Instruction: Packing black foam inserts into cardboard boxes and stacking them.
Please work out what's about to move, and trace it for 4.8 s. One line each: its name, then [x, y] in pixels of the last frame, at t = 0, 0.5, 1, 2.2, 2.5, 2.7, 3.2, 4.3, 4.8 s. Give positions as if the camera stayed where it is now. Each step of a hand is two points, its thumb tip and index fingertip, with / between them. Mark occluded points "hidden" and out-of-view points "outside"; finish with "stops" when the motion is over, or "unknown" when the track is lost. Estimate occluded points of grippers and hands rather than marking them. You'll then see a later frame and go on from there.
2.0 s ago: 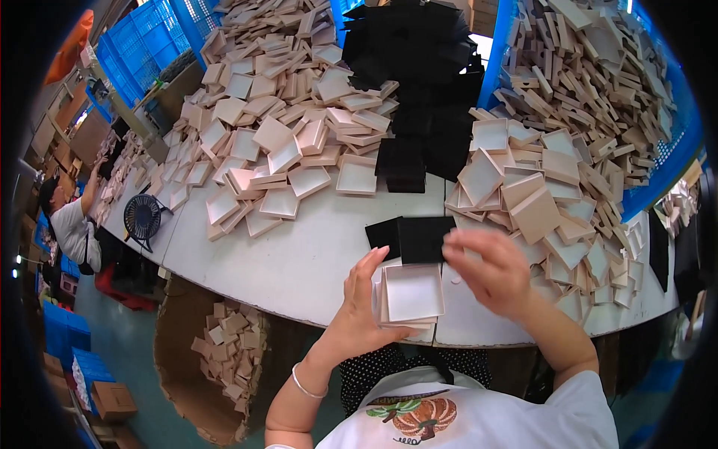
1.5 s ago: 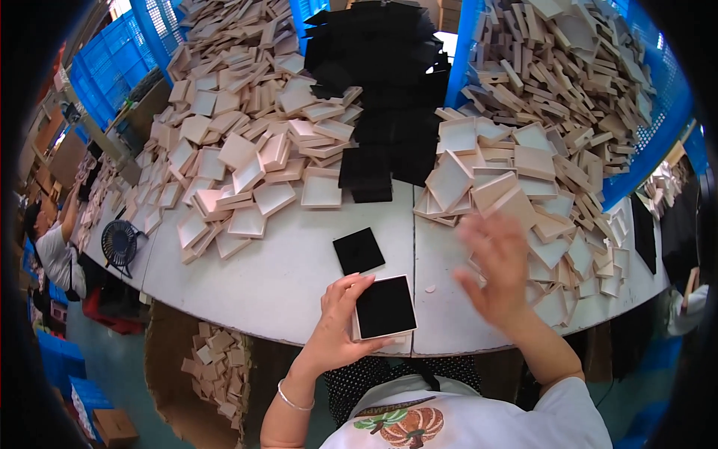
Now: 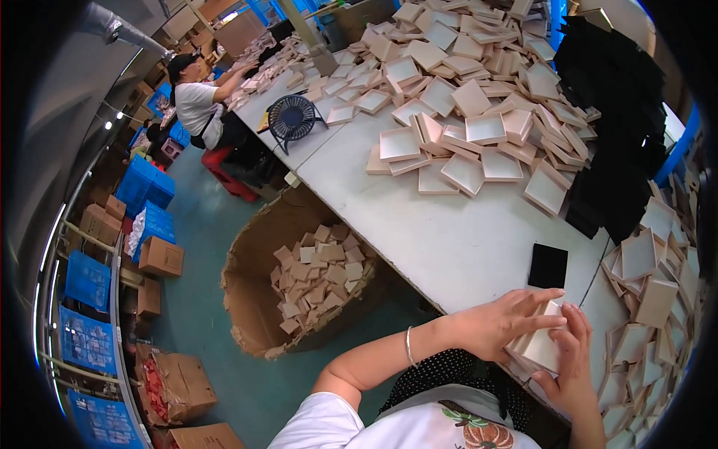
stack of pink cardboard boxes: [538, 340] [494, 328] [288, 273] hidden hidden hidden hidden hidden hidden
left hand: [508, 363]/[564, 315] [470, 361]/[493, 308] [308, 290]/[274, 263] [433, 348]/[437, 352] [442, 329]/[446, 334] [437, 308]/[442, 313] [417, 296]/[427, 301] [400, 340]/[398, 334] [374, 371]/[374, 369]
right hand: [528, 377]/[556, 324] [575, 367]/[591, 317] [586, 351]/[592, 311] [576, 373]/[582, 349] [567, 375]/[574, 352] [566, 368]/[579, 344] [568, 350]/[580, 327] [559, 346]/[571, 327] [562, 347]/[570, 332]

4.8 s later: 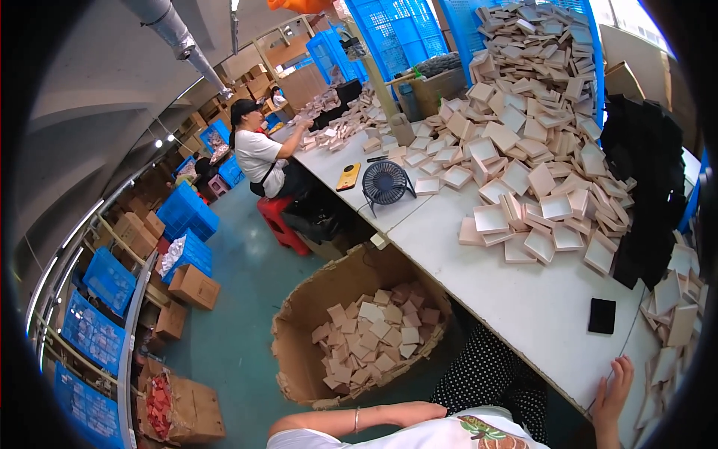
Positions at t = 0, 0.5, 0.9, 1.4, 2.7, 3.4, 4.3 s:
pink cardboard box base: [426, 185] [426, 185] [429, 185] [455, 203] [482, 233] [482, 233] hidden
pink cardboard box base: [457, 176] [457, 176] [459, 181] [485, 195] [504, 222] hidden hidden
left hand: [440, 423]/[437, 421] [440, 228]/[437, 221] [457, 184]/[446, 179] [495, 215]/[486, 205] [448, 160]/[433, 161] [454, 164]/[451, 163] [421, 171]/[420, 173]
right hand: [607, 381]/[615, 367] [605, 382]/[612, 368] [604, 386]/[615, 370] [598, 387]/[610, 369] [641, 306]/[653, 301] [636, 268]/[639, 248] [528, 122]/[524, 113]

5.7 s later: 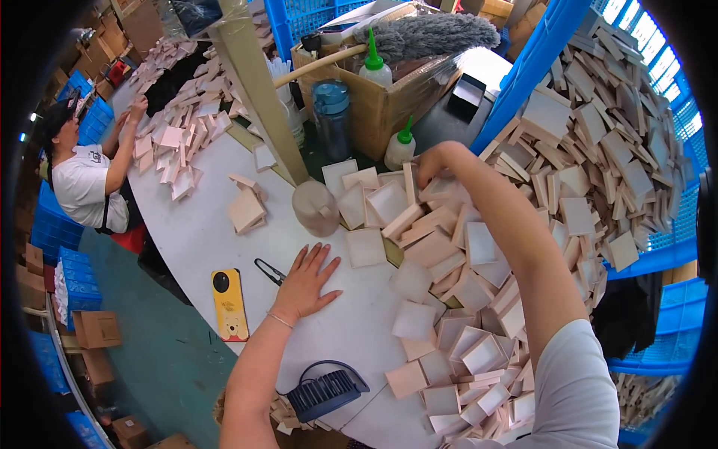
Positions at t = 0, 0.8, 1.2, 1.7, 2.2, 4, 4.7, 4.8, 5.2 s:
left hand: [339, 292]/[338, 258] [336, 290]/[334, 256] [336, 292]/[335, 258] [337, 289]/[336, 255] [337, 292]/[330, 252] [434, 325]/[419, 323] [414, 232]/[397, 209] [412, 214]/[398, 191] [423, 229]/[411, 211]
right hand: [424, 189]/[424, 189] [477, 264]/[474, 258] [423, 164]/[428, 150] [468, 267]/[451, 254] [343, 194]/[346, 158] [514, 328]/[512, 311] [565, 359]/[560, 353] [560, 361]/[555, 356] [559, 363]/[556, 358]

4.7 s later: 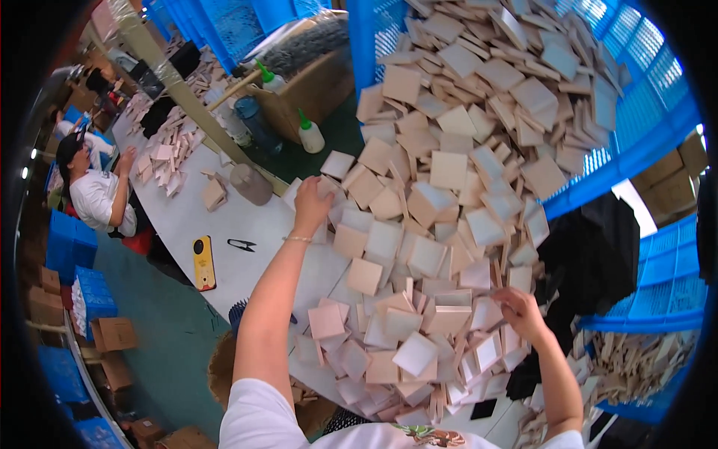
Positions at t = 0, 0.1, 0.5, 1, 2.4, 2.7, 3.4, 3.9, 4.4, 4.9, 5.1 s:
left hand: [335, 192]/[323, 177] [340, 182]/[329, 166] [353, 194]/[344, 181] [375, 277]/[368, 261] [341, 160]/[331, 132] [351, 170]/[351, 141] [365, 238]/[370, 221] [341, 170]/[337, 163] [377, 153]/[364, 153] [388, 251]/[382, 239] [410, 292]/[409, 266]
right hand: [506, 309]/[495, 300] [505, 313]/[496, 307] [508, 318]/[502, 311] [509, 332]/[504, 328] [519, 351]/[516, 347] [526, 357]/[522, 353] [520, 369]/[516, 365] [521, 383]/[518, 378] [519, 376]/[516, 371] [519, 377]/[516, 372] [520, 391]/[517, 386]

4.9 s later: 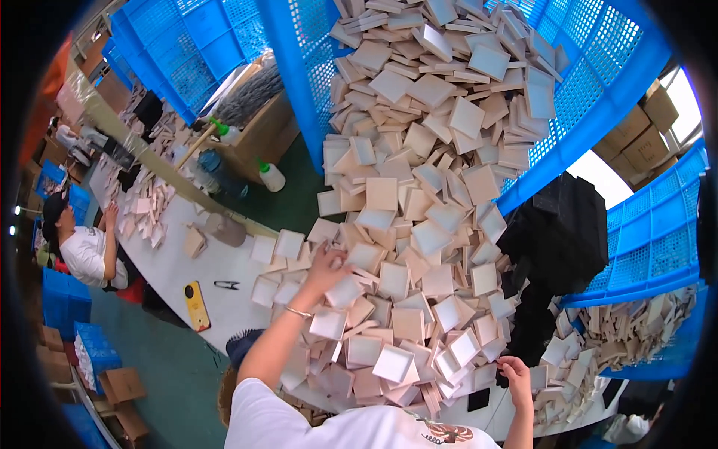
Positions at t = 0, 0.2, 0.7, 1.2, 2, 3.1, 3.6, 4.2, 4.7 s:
black foam insert: [478, 400] [478, 400] [478, 400] [475, 398] [477, 393] [479, 416] [463, 419] [464, 419] hidden
pink cardboard box base: hidden hidden hidden hidden [423, 400] [445, 421] [461, 417] [464, 419] [464, 423]
pink cardboard box lid: hidden hidden hidden hidden [547, 395] [547, 395] [547, 395] [515, 409] [465, 423]
left hand: [356, 272]/[349, 262] [379, 307]/[375, 283] [300, 255]/[288, 244] [367, 440]/[363, 439] [395, 440]/[389, 439] [442, 430]/[447, 420] [456, 428]/[469, 411] [453, 429]/[463, 409] [453, 431]/[465, 416]
right hand: [503, 366]/[499, 362] [507, 378]/[503, 374] [490, 414]/[495, 405] [464, 414]/[475, 401] [469, 405]/[474, 400] [482, 426]/[485, 425] [484, 421]/[491, 417] [502, 415]/[525, 405] [456, 432]/[457, 419]

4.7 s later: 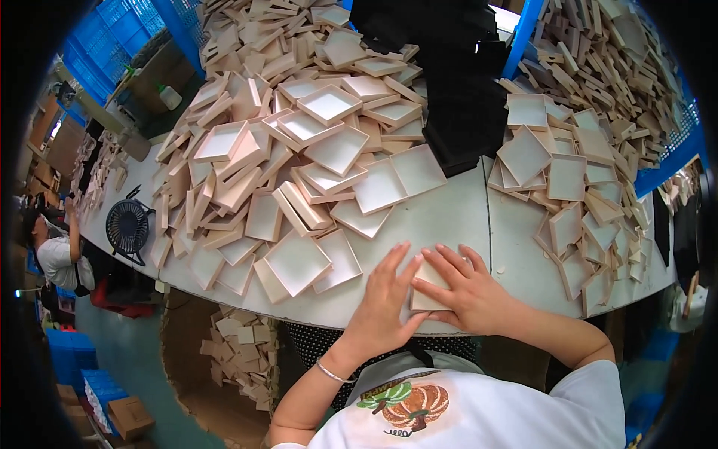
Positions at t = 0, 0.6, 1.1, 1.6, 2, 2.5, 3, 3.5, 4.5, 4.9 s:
pink cardboard box base: [297, 262] [292, 268] [430, 281] [428, 279] [430, 281] [431, 283] [429, 283] [428, 284] [432, 285] hidden
black foam insert: hidden hidden [461, 132] [430, 279] [431, 281] [430, 282] [429, 282] hidden hidden hidden
pink cardboard box lid: [523, 156] [523, 156] [523, 156] [523, 156] [524, 154] [485, 234] [483, 247] [431, 280] [432, 283] hidden
pink cardboard box base: hidden hidden [302, 262] [302, 262] [302, 262] [302, 262] [302, 262] [302, 262] [325, 284] [428, 278]
black foam insert: hidden hidden hidden hidden hidden hidden hidden hidden [450, 149] [452, 178]
left hand: [423, 316]/[414, 254] [327, 290]/[266, 249] [436, 314]/[417, 242] [434, 313]/[407, 233] [434, 316]/[417, 243] [435, 317]/[413, 243] [425, 316]/[390, 239] [427, 313]/[388, 243] [349, 312]/[307, 238] [424, 314]/[407, 246]
right hand: [431, 319]/[414, 281] [464, 184]/[460, 155] [479, 144]/[475, 135] [437, 314]/[432, 300] [519, 166]/[535, 149] [505, 243]/[505, 230] [484, 282]/[487, 229] [434, 318]/[412, 279] [467, 156]/[462, 145] [475, 208]/[469, 197]

